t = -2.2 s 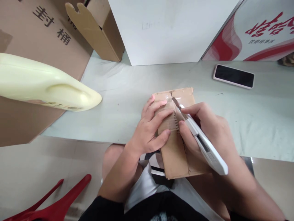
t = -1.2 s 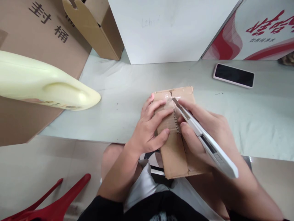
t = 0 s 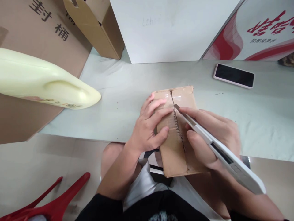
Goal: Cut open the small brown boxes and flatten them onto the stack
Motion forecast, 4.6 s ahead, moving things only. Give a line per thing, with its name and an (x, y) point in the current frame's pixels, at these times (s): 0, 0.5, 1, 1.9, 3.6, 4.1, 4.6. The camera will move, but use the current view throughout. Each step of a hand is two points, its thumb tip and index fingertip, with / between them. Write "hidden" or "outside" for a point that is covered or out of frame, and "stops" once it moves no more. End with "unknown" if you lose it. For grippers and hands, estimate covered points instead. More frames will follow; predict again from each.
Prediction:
white utility knife: (218, 149) (224, 154) (242, 160) (235, 173) (192, 105) (201, 96) (201, 96)
small brown cardboard box: (180, 132) (180, 132) (180, 132) (180, 132) hidden (147, 110) (155, 95)
right hand: (191, 130)/(177, 116) (192, 133)/(178, 118) (205, 135)/(188, 121) (200, 139)/(181, 129) (191, 106)/(187, 100) (183, 117)/(187, 124) (182, 121)/(177, 96)

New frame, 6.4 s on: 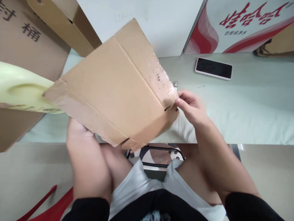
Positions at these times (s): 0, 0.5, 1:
small brown cardboard box: (119, 89) (139, 121) (147, 109)
right hand: (173, 100)/(173, 102) (185, 105)/(173, 110) (178, 96)/(187, 88)

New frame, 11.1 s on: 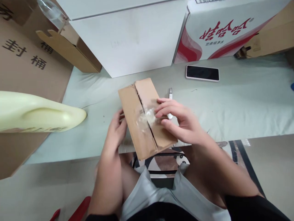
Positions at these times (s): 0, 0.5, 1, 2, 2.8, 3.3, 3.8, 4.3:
white utility knife: (170, 102) (170, 102) (170, 102) hidden (176, 148) (173, 147) (178, 151) (173, 149)
right hand: (160, 122)/(155, 123) (153, 130)/(151, 125) (168, 110)/(167, 104) unknown

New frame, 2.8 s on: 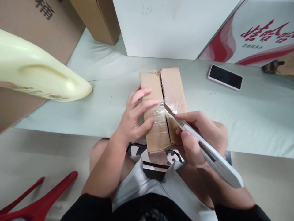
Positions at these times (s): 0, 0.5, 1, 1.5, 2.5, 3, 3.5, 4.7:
white utility knife: (204, 147) (198, 146) (206, 151) (197, 148) (215, 164) (232, 174) hidden (209, 102)
left hand: (153, 120)/(159, 103) (154, 120)/(159, 103) (154, 120)/(158, 103) (154, 119)/(158, 103) (154, 120)/(159, 103) (155, 122)/(159, 103) (150, 119)/(164, 110) (146, 121)/(162, 103)
right hand: (180, 131)/(175, 124) (177, 130)/(172, 125) (187, 134)/(178, 130) (179, 130)/(172, 129) (187, 139)/(177, 138) (202, 147)/(189, 144) unknown

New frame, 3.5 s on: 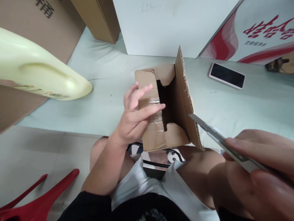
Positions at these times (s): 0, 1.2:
small brown cardboard box: (165, 107) (159, 108)
left hand: (148, 118)/(163, 108) (145, 120)/(161, 101)

